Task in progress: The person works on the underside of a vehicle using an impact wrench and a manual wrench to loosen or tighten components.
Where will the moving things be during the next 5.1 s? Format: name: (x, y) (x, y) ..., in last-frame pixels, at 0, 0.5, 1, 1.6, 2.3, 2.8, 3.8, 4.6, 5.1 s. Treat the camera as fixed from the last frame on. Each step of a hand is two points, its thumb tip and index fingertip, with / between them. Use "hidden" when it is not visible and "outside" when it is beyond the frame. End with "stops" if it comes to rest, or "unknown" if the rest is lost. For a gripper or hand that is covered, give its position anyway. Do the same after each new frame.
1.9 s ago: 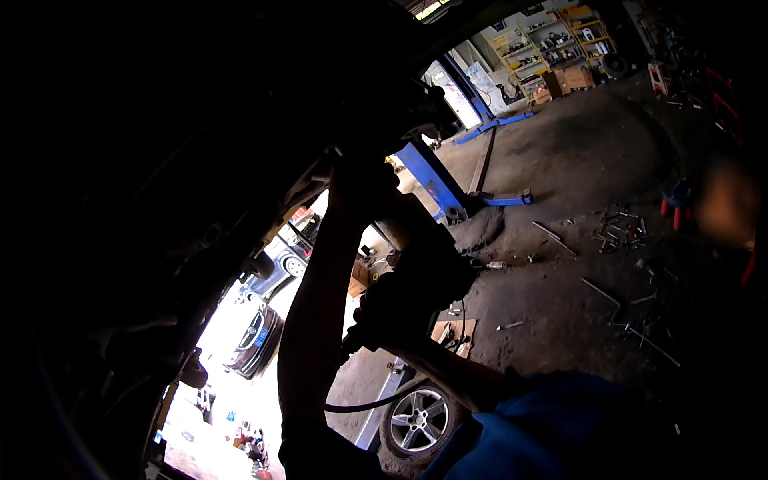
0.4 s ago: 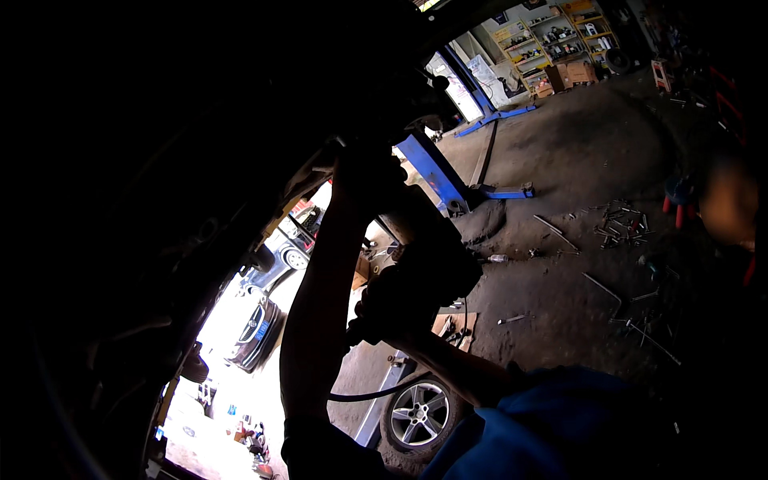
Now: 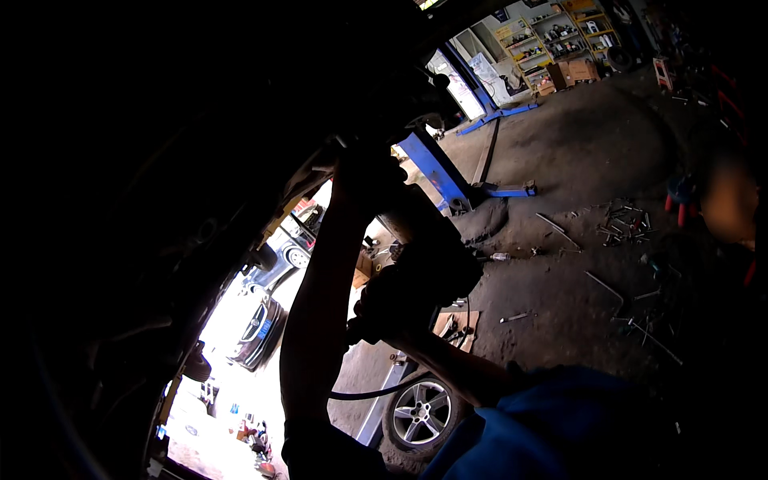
black air hose: (366, 395) (366, 391) (365, 387) (368, 383) (371, 378) (371, 378) (376, 373) (378, 366) (378, 363)
left hand: (355, 141)/(376, 144) (367, 135)/(375, 146) (360, 144)/(377, 143) (367, 135)/(375, 147) (365, 145)/(382, 144) (364, 138)/(382, 139) (371, 134)/(380, 148) (352, 135)/(376, 132) (351, 131)/(374, 132)
right hand: (402, 277)/(395, 304) (412, 277)/(392, 300) (405, 282)/(389, 307) (402, 279)/(391, 307) (396, 275)/(393, 307) (394, 277)/(392, 307) (391, 274)/(389, 301) (389, 279)/(385, 296) (386, 281)/(383, 295)

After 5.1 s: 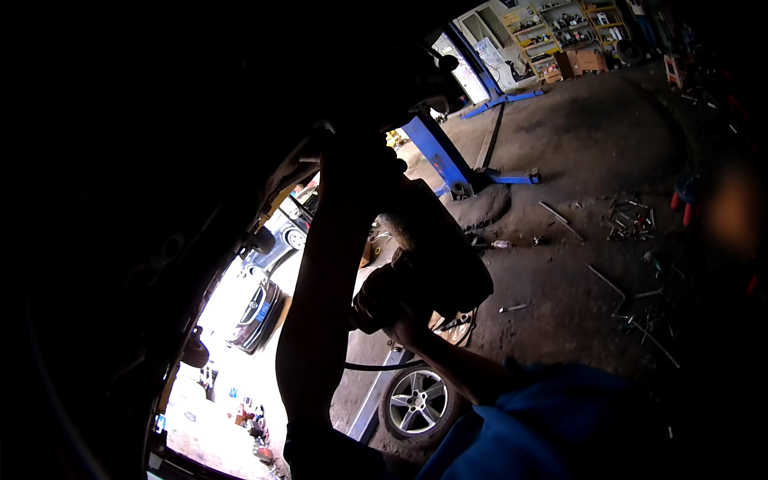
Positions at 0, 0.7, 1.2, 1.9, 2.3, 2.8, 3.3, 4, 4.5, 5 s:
pneumatic impact wrench: (437, 250) (436, 247) (435, 250) (442, 243) (439, 244) (433, 247) (438, 246) (433, 257) (415, 291) (596, 368)
long deep socket: hidden hidden hidden (365, 141) (364, 138) (352, 143) (361, 140) hidden hidden (547, 395)
black air hose: (374, 367) (376, 365) (374, 368) (379, 359) (374, 362) (363, 369) (379, 361) (388, 360) (413, 392) (562, 379)
left hand: (347, 114)/(373, 115) (357, 113)/(373, 125) (340, 124)/(370, 123) (378, 156)/(360, 136) (326, 116)/(315, 95) (302, 121)/(294, 113) (327, 183)/(324, 154) (369, 160)/(356, 134) (363, 193)/(372, 176) (560, 398)/(559, 395)
right hand: (385, 280)/(381, 294) (385, 278)/(379, 296) (384, 280)/(379, 295) (394, 267)/(387, 283) (404, 268)/(396, 290) (390, 281)/(381, 298) (393, 272)/(388, 295) (382, 283)/(376, 300) (429, 321)/(424, 323) (604, 358)/(599, 361)

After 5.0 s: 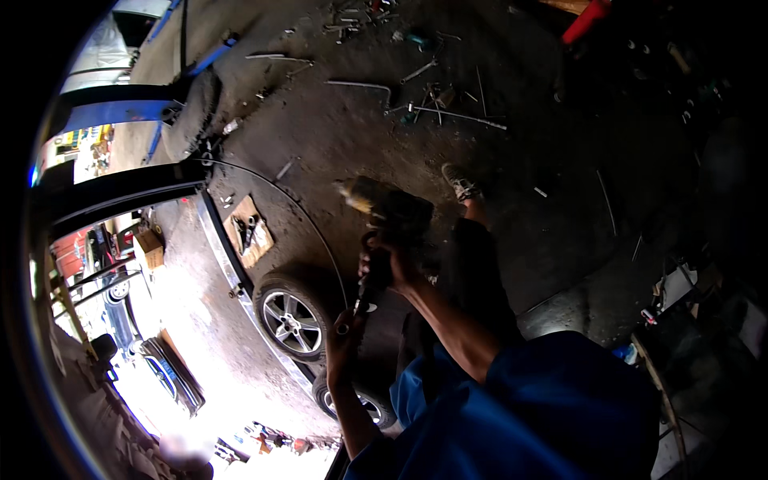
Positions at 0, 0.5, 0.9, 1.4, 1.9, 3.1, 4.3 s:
pneumatic impact wrench: (386, 211) (398, 190) (389, 173) stops
long steel breaker bar wrench: (458, 116) (458, 116) (440, 122) (415, 131) (399, 178) hidden hidden
long deep socket: (343, 326) (374, 189) (380, 187) (380, 167) (351, 192) (157, 410) hidden
short chrome socket: (410, 108) (410, 108) (410, 108) (388, 119) (381, 194) hidden hidden
black air hose: (344, 294) (339, 243) (360, 279) outside stops
left hand: (358, 320)/(357, 309) (389, 184)/(388, 194) (384, 182)/(382, 185) (366, 159)/(376, 160) (326, 181)/(333, 173) (156, 402)/(167, 394) unknown
right hand: (372, 241)/(368, 249) (423, 165)/(433, 174) (444, 133)/(447, 126) (440, 153)/(447, 158) (410, 198)/(406, 201) (233, 363)/(222, 354) unknown

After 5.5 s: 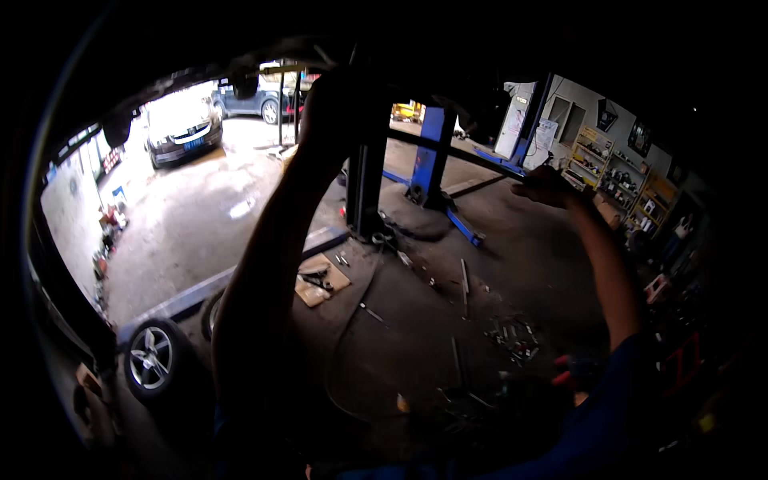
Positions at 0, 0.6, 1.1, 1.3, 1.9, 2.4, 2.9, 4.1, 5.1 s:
long steel breaker bar wrench: (454, 151) (456, 163) (464, 160) (469, 158) (524, 181) (500, 185) (456, 158) (446, 151) (539, 160)
long deep socket: (356, 58) (369, 60) (376, 55) (376, 56) (399, 57) (376, 64) (369, 58) (367, 59) (390, 60)
left hand: (366, 84)/(364, 80) (376, 94)/(369, 88) (378, 93)/(361, 87) (387, 94)/(367, 91) (410, 83)/(395, 85) (390, 74)/(377, 97) (377, 81)/(365, 97) (367, 89)/(359, 93) (393, 95)/(377, 80)
right hand: (518, 194)/(534, 196) (534, 217)/(547, 223) (527, 213)/(545, 219) (536, 213)/(552, 218) (621, 277)/(636, 290) (611, 268)/(628, 275) (515, 194)/(531, 201) (514, 196)/(528, 202) (660, 259)/(672, 273)

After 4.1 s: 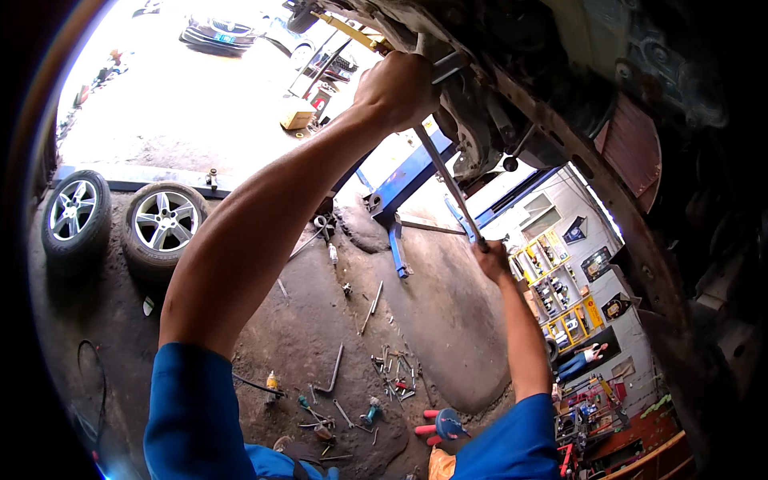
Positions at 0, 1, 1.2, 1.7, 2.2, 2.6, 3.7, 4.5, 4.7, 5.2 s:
long steel breaker bar wrench: (445, 174) (521, 221) (529, 257) (447, 184) (440, 163) (455, 165) (508, 211) (441, 167) (446, 169) (459, 168)
long deep socket: (448, 66) (462, 79) (465, 82) (452, 74) (452, 63) (453, 64) (455, 71) (464, 66) (453, 60) (447, 51)
left hand: (431, 88)/(420, 86) (442, 105)/(438, 86) (467, 103)/(449, 102) (454, 94)/(433, 93) (447, 85)/(429, 79) (439, 97)/(428, 89) (455, 78)/(443, 97) (463, 85)/(445, 80) (446, 78)/(432, 69) (416, 76)/(413, 68)
right hand: (472, 244)/(480, 255) (576, 348)/(582, 364) (572, 350)/(579, 359) (469, 238)/(477, 247) (454, 219)/(468, 230) (474, 227)/(484, 238) (585, 339)/(596, 357) (448, 209)/(457, 220) (471, 241)/(481, 249) (481, 236)/(490, 247)

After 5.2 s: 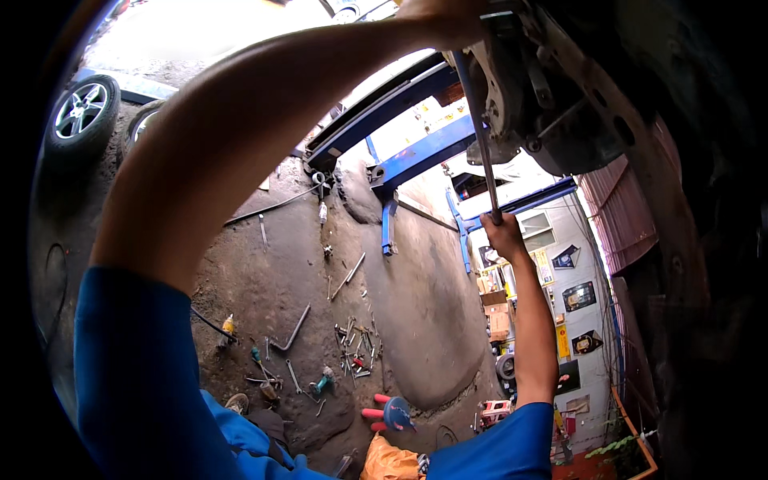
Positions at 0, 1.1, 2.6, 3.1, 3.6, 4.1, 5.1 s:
long steel breaker bar wrench: (480, 132) (525, 182) (506, 156) (574, 252) (480, 152) (458, 132) (562, 221)
long deep socket: (498, 10) (500, 35) hidden hidden (494, 20) (515, 27) hidden
left hand: (462, 23)/(460, 18) (478, 59)/(482, 58) unknown
right hand: (483, 217)/(489, 233) (561, 340)/(566, 360) (492, 251)/(499, 274) (596, 369)/(606, 363) (496, 269)/(505, 288) (445, 187)/(451, 201) (573, 341)/(580, 357)

